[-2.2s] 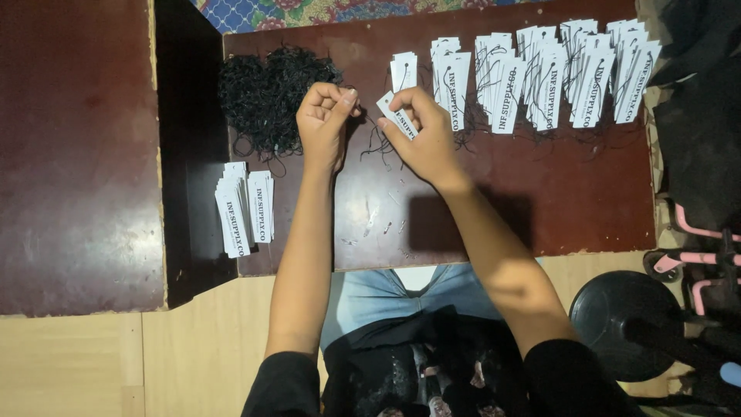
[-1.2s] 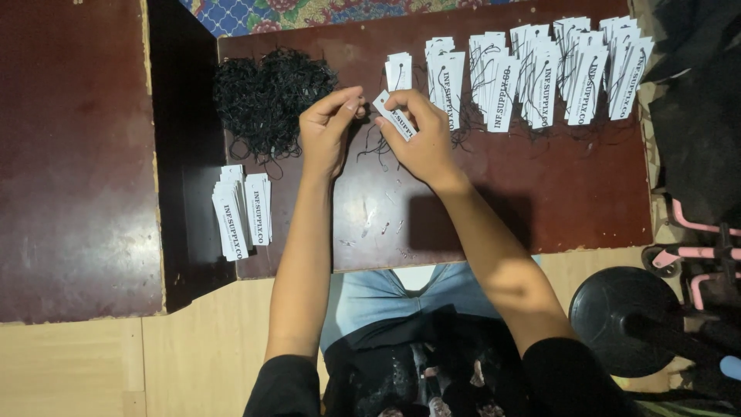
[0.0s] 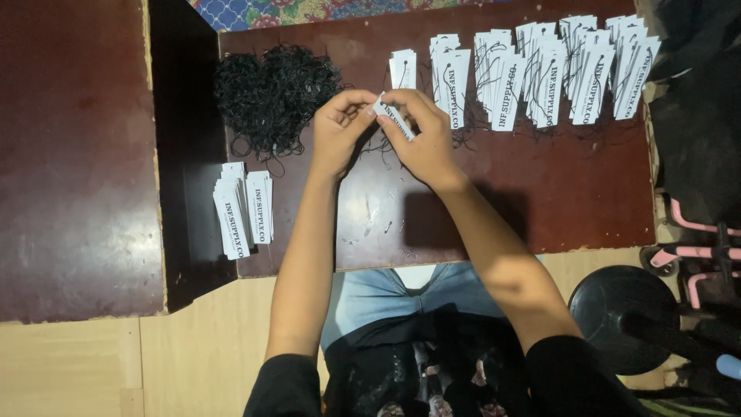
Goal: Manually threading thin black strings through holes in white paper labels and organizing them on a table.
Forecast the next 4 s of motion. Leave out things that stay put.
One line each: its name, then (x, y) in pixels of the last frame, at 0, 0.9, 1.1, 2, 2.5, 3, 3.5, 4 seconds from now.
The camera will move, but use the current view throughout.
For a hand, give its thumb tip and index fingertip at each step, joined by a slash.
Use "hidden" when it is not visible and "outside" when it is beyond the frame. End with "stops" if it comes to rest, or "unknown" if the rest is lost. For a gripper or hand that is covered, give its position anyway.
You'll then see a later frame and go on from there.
white paper label: (394, 118) (398, 116) (395, 130) (355, 96) (357, 103) (372, 111) (393, 102) (401, 93)
thin black string: (372, 118) (385, 112) (386, 107) (394, 83) (377, 96) (367, 105) (389, 108) hidden
left hand: (379, 104)/(377, 92) (381, 106)/(383, 92) (385, 107)/(382, 96) (319, 87)/(322, 84) (326, 88)/(326, 84) (344, 87)/(341, 82) (371, 92)/(369, 78) (396, 111)/(388, 86)
right hand: (380, 114)/(383, 101) (398, 102)/(393, 105) (401, 102)/(396, 104) (479, 91)/(477, 91) (429, 99)/(426, 100) (396, 112)/(395, 114) (405, 98)/(404, 101) (413, 87)/(416, 87)

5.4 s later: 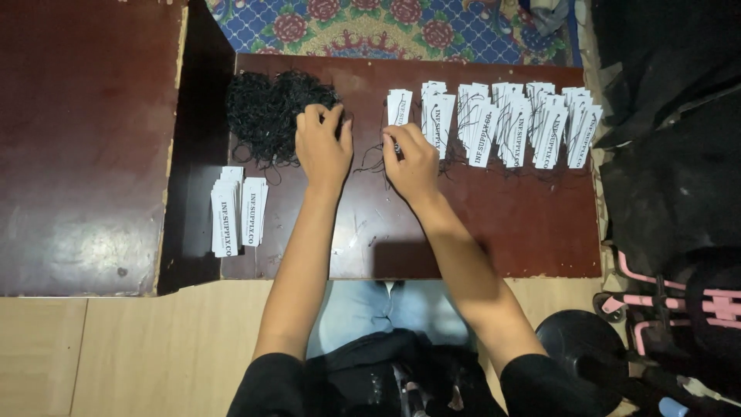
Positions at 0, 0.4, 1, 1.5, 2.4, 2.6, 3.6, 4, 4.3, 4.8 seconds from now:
thin black string: hidden (343, 120) (355, 124) (362, 135) (369, 134) (379, 138) (433, 137) (437, 140) stops
left hand: (347, 122)/(340, 111) (345, 127)/(339, 123) (353, 115)/(350, 110) (359, 131)/(363, 122) (340, 124)/(346, 115) (321, 116)/(323, 105) (314, 125)/(298, 104) (315, 126)/(307, 105) (373, 137)/(375, 124) (382, 138)/(385, 124)
right hand: (386, 135)/(384, 134) (384, 135)/(381, 134) (381, 138)/(378, 132) (364, 146)/(363, 133) (390, 135)/(387, 140) (396, 137)/(390, 144) (437, 145)/(428, 148) stops

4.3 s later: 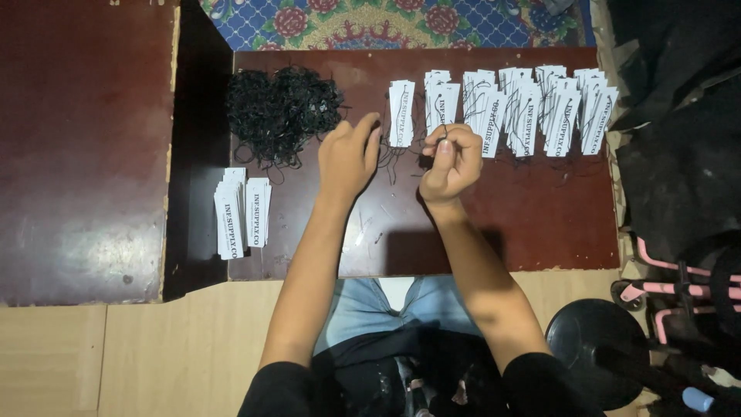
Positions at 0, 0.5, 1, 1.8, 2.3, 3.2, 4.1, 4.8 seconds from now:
thin black string: (443, 132) (442, 132) (441, 131) (397, 137) (395, 120) (330, 165) (367, 143) (367, 144)
left hand: (375, 132)/(376, 118) (385, 133)/(387, 118) (396, 142)/(405, 139) (386, 145)/(397, 117) (337, 115)/(341, 137) (295, 107)/(313, 143) (369, 129)/(345, 160) (371, 125)/(346, 158)
right hand: (450, 139)/(439, 143) (447, 136)/(438, 141) (447, 135)/(438, 139) (407, 133)/(401, 143) (455, 118)/(446, 126) (337, 178)/(347, 179) (361, 151)/(361, 142) (370, 146)/(363, 150)

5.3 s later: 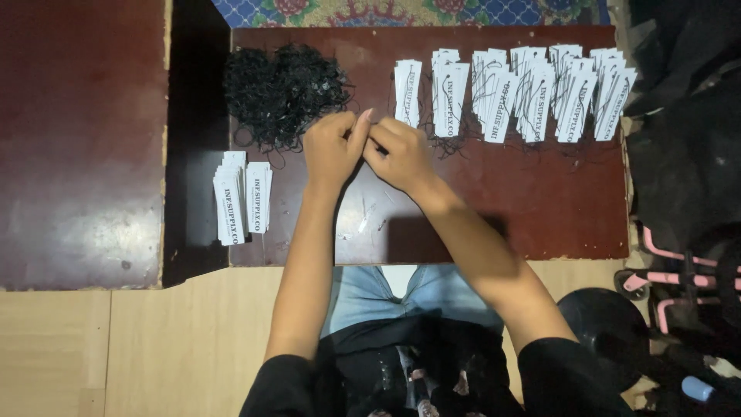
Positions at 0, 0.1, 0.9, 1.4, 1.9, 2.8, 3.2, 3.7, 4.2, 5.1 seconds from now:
white paper label: (229, 207) (229, 207) hidden hidden hidden (373, 142) (366, 149) (373, 153) (366, 145) (374, 141)
thin black string: (369, 129) (368, 128) (344, 144) (344, 144) (342, 143) (378, 134) (372, 123) (375, 121) (373, 117) (371, 113)
left hand: (369, 114)/(350, 144) (365, 115)/(348, 145) (253, 173)/(256, 152) (238, 175)/(247, 163) (246, 163)/(259, 154) (374, 110)/(377, 98) (368, 121)/(368, 109) (375, 126)/(367, 113) (371, 116)/(360, 97) (379, 115)/(370, 102)
right hand: (369, 133)/(369, 144) (366, 136)/(369, 145) (366, 135)/(367, 140) (367, 134)/(366, 140) (369, 135)/(367, 140) (372, 130)/(372, 138) (377, 124)/(371, 126) (380, 123)/(369, 124) (381, 122)/(367, 123) (383, 119)/(370, 107)

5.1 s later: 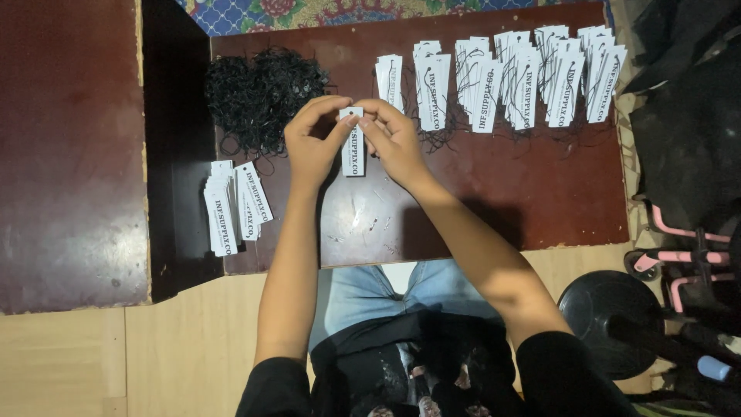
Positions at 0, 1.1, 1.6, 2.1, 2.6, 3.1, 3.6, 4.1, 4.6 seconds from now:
white paper label: (352, 142) (353, 148) (357, 156) (358, 154) (357, 152) (364, 156) (363, 151) (366, 148) (368, 145)
left hand: (359, 115)/(349, 102) (341, 113)/(344, 106) (355, 122)/(350, 114) (351, 118)/(342, 110) (348, 115)/(341, 113) (357, 121)/(351, 118) (351, 115)/(344, 113) (356, 114)/(348, 111) (357, 116)/(360, 108)
right hand: (365, 118)/(351, 107) (359, 126)/(354, 126) (366, 123)/(359, 125) (364, 122)/(354, 124) (359, 125)/(346, 131) (366, 120)/(354, 122) (366, 114)/(351, 114) stops

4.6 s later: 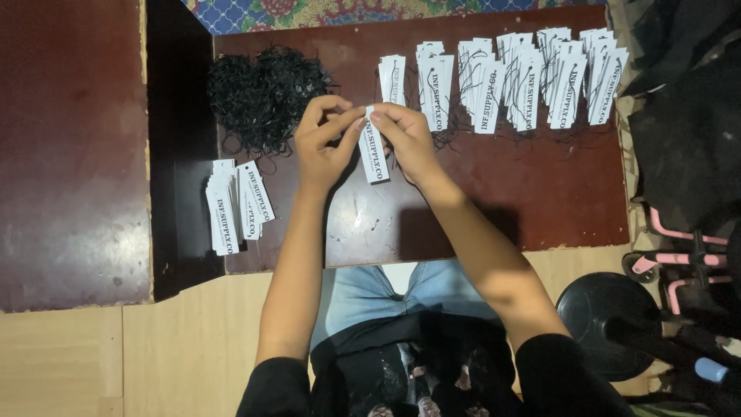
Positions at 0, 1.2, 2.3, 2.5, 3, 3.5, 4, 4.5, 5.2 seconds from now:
white paper label: (372, 145) (415, 99) (393, 95) (389, 95) (388, 92) (387, 86) stops
thin black string: (367, 114) (405, 110) (387, 104) (380, 106) (385, 91) (385, 91) (385, 91) (385, 91) hidden
thin black string: hidden hidden hidden hidden hidden hidden (269, 100) (279, 98) (368, 118)
left hand: (361, 116)/(364, 107) (364, 145)/(367, 155) (382, 143)/(379, 148) (388, 138)/(381, 141) (384, 131)/(382, 122) (334, 108)/(337, 102) (269, 106)/(268, 98) (275, 101)/(280, 95) (355, 115)/(357, 117)
right hand: (373, 112)/(360, 113) (439, 77)/(430, 78) (405, 69)/(407, 48) (408, 74)/(406, 54) (397, 101)/(401, 97) (388, 106)/(391, 102) (371, 116)/(373, 114) (334, 159)/(329, 157) (384, 99)/(388, 100)

